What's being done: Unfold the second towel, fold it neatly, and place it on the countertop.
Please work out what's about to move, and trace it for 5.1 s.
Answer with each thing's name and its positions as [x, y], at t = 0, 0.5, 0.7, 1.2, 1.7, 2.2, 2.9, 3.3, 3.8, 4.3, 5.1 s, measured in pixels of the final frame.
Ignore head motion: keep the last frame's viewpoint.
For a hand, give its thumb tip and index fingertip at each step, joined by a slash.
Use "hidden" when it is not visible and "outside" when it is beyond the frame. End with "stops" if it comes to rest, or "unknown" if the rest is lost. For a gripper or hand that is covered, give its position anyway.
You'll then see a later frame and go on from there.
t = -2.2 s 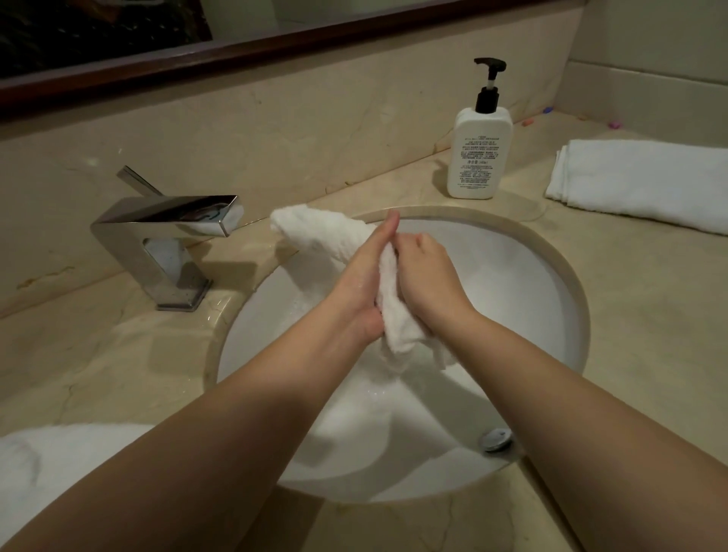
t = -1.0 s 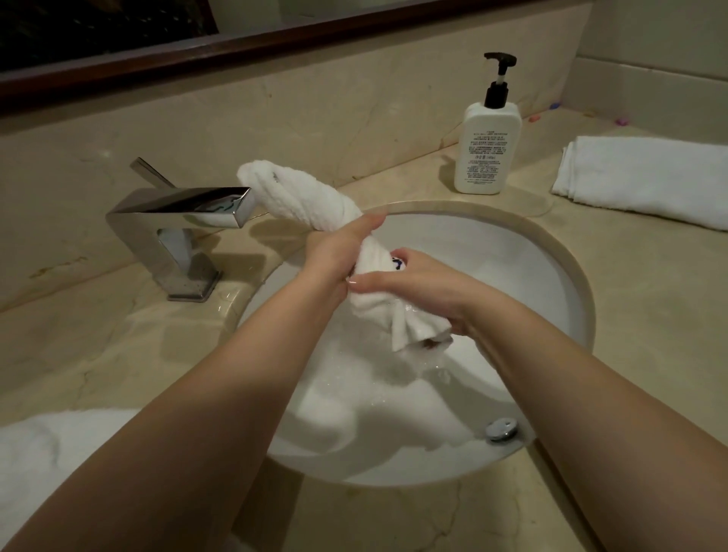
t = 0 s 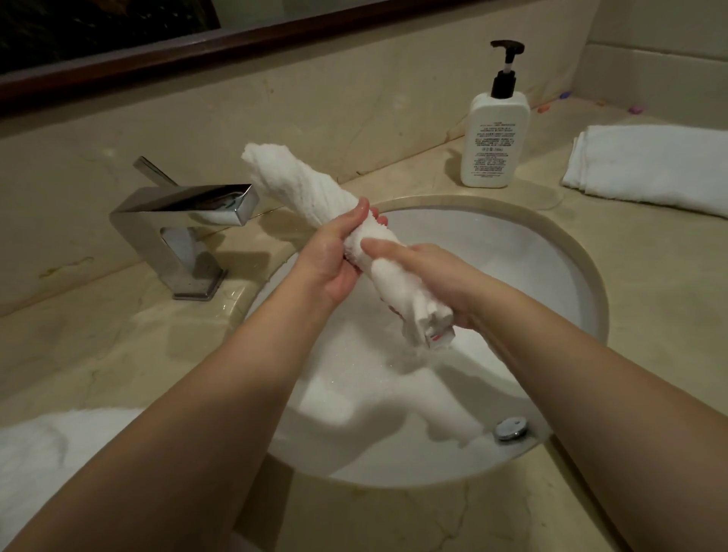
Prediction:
white towel with dark flower emblem: [355, 228] [364, 246] [373, 232] [365, 241] [359, 244] [366, 250] [383, 244] [365, 239] [360, 246] [343, 246] [367, 255]
left hand: [368, 208]/[376, 219] [370, 217]/[376, 231] [365, 212]/[383, 219] [379, 203]/[386, 220] [374, 230]/[371, 238] [362, 194]/[370, 223] [354, 187]/[403, 201] [384, 208]/[381, 219] [374, 219]/[366, 231] [353, 229]/[349, 234] [364, 198]/[370, 226]
right hand: [361, 239]/[367, 276] [361, 270]/[374, 284] [385, 243]/[375, 267] [380, 215]/[354, 245] [388, 230]/[372, 276] [386, 231]/[365, 260] [396, 235]/[368, 280] [387, 219]/[370, 267] [383, 228]/[381, 284] [409, 225]/[386, 300] [403, 235]/[404, 272]

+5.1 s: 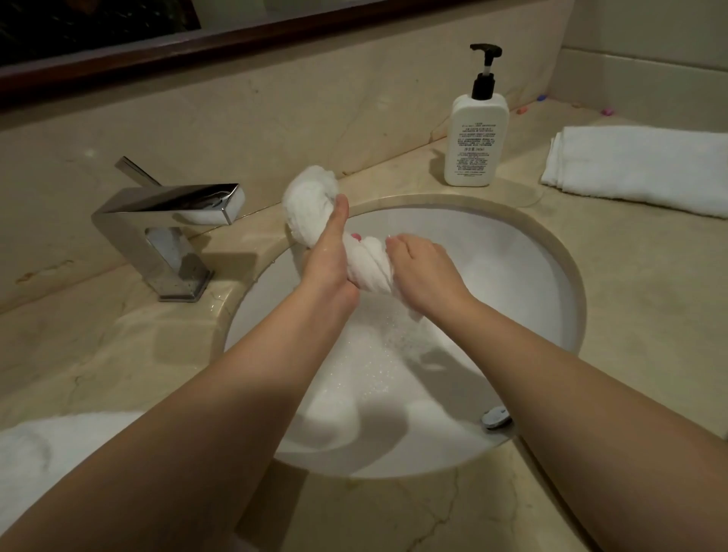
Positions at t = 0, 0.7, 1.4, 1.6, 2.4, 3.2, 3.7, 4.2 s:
white towel with dark flower emblem: [355, 253] [366, 239] [360, 219] [363, 233] [346, 240] [348, 213] [579, 115] outside
left hand: [351, 197]/[357, 225] [309, 176]/[376, 198] [350, 190]/[369, 197] [349, 176]/[380, 199] [351, 215]/[349, 227] [287, 169]/[345, 173] [561, 34]/[634, 62] outside
right hand: [390, 233]/[392, 269] [366, 250]/[344, 279] [381, 236]/[373, 268] [377, 241]/[356, 282] [370, 227]/[366, 293] [402, 218]/[385, 266] [612, 50]/[608, 48] outside

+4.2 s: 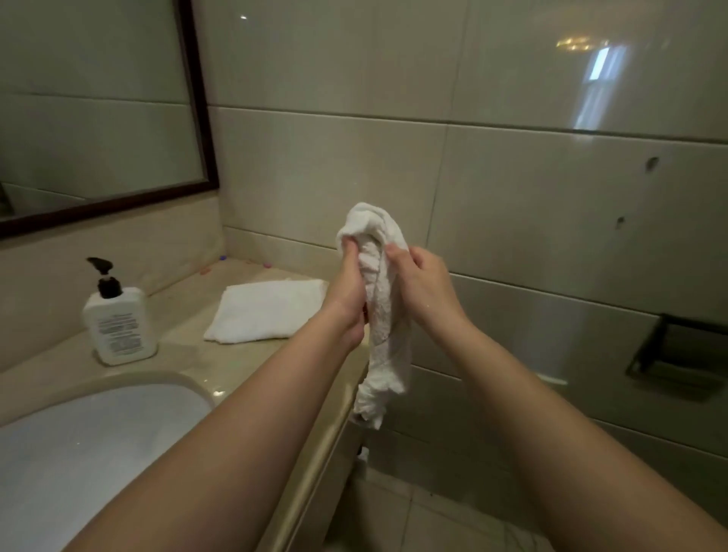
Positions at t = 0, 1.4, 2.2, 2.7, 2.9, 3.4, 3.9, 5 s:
white towel with dark flower emblem: [381, 296] [460, 317] [362, 299] [312, 343] [327, 348] [306, 376] [286, 382] [300, 393]
left hand: [353, 229]/[397, 254] [458, 254]/[467, 281] [352, 260]/[356, 268] [321, 300]/[312, 305] [324, 329]/[322, 316] [309, 350]/[304, 361] [291, 347]/[281, 359] [276, 355]/[288, 373]
right hand: [391, 242]/[391, 269] [473, 253]/[452, 263] [365, 255]/[358, 267] [319, 303]/[318, 325] [335, 305]/[333, 328] [324, 347]/[323, 361] [293, 361]/[291, 374] [328, 383]/[323, 387]

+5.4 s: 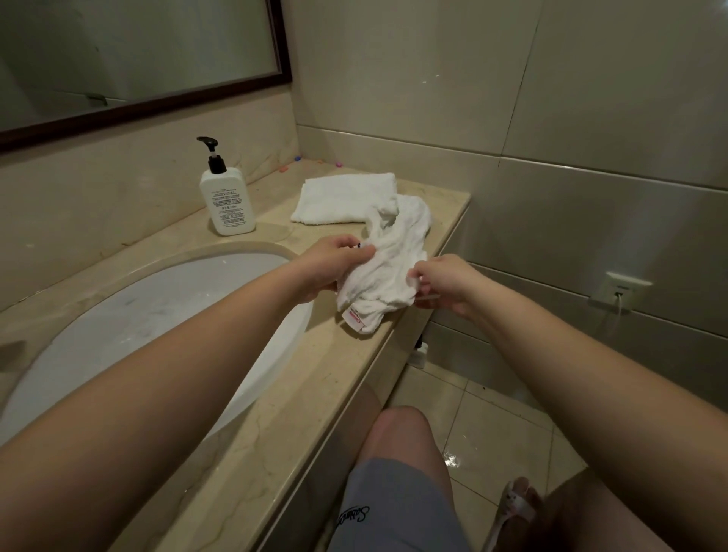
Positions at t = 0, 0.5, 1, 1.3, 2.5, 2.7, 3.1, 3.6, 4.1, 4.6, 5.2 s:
white towel with dark flower emblem: [384, 264] [390, 271] [392, 272] [389, 274] [392, 264] [393, 270] [391, 278] [397, 253] [459, 217] [503, 236] [502, 235]
left hand: [378, 249]/[374, 260] [392, 228]/[391, 236] [414, 187]/[401, 201] [398, 183]/[386, 189] [384, 188]/[367, 206] [372, 196]/[361, 218] [349, 194]/[362, 219] [350, 165]/[370, 188] [415, 109]/[446, 142] [489, 100]/[506, 143] [499, 123]/[502, 159]
right hand: [412, 275]/[409, 277] [419, 231]/[415, 246] [413, 199]/[416, 198] [405, 203]/[386, 196] [372, 175]/[374, 177] [377, 183]/[386, 189] [366, 247]/[377, 246] [412, 180]/[409, 184] [489, 140]/[485, 160] [521, 159]/[521, 173] [558, 157]/[552, 166]

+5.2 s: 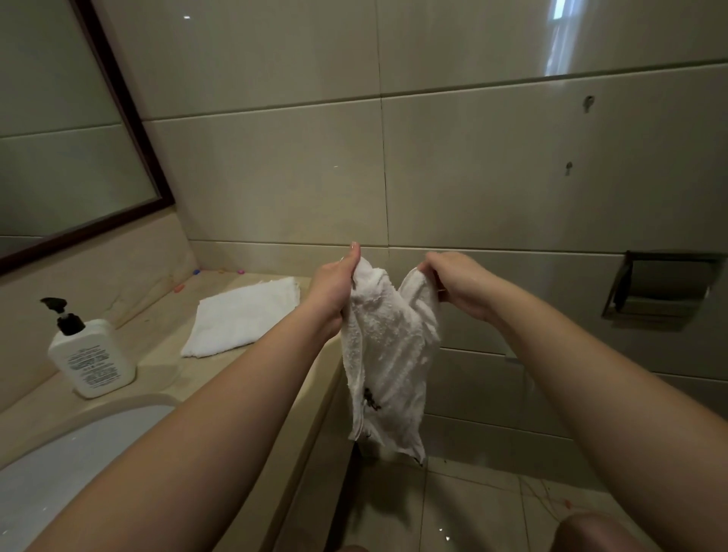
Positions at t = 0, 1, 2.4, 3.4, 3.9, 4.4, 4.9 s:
white towel with dark flower emblem: [390, 347] [371, 366] [384, 378] [283, 386] [275, 397] [280, 393] [315, 372]
left hand: [360, 242]/[374, 271] [315, 274]/[309, 292] [280, 269]/[295, 294] [191, 352]/[183, 373] [182, 401]/[184, 398] [182, 365]/[187, 383] [198, 284]/[215, 295]
right hand: [421, 264]/[416, 276] [402, 289]/[407, 292] [456, 276]/[452, 278] [278, 319]/[284, 308] [308, 328]/[312, 332] [309, 318]/[305, 326] [371, 242]/[372, 255]

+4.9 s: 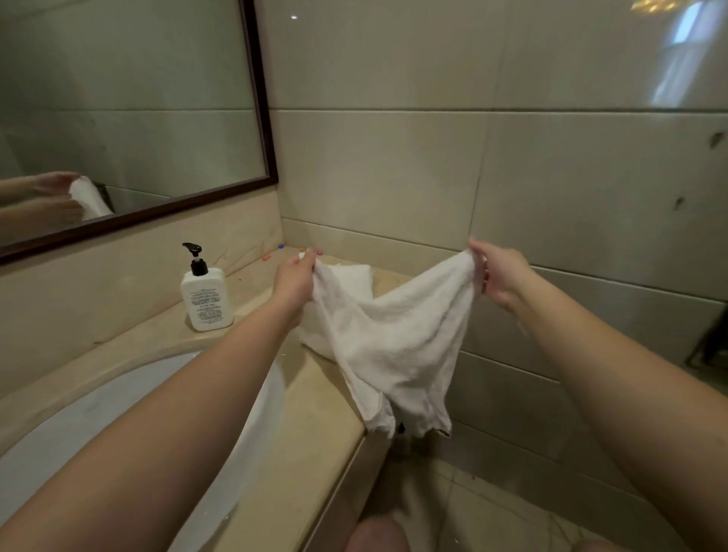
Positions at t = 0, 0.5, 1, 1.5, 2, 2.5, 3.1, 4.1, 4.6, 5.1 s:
white towel with dark flower emblem: [392, 347] [441, 343] [470, 326] [540, 325] [533, 323] [526, 346] [520, 318] [527, 367] [530, 352] [480, 354]
left hand: [309, 251]/[320, 263] [359, 205]/[366, 218] [417, 220]/[417, 228] [431, 227]/[433, 236] [416, 215]/[409, 229] [419, 246]/[417, 237] [399, 230]/[392, 235] [540, 249]/[537, 254] [531, 247]/[540, 248] [483, 223]/[502, 240]
right hand: [464, 242]/[464, 253] [561, 268]/[561, 266] [607, 248]/[618, 247] [719, 235]/outside [720, 231]/[727, 239] [683, 253]/[677, 240] [655, 260]/[658, 259] [555, 254]/[562, 258] [539, 240]/[544, 253] [528, 295]/[518, 294]

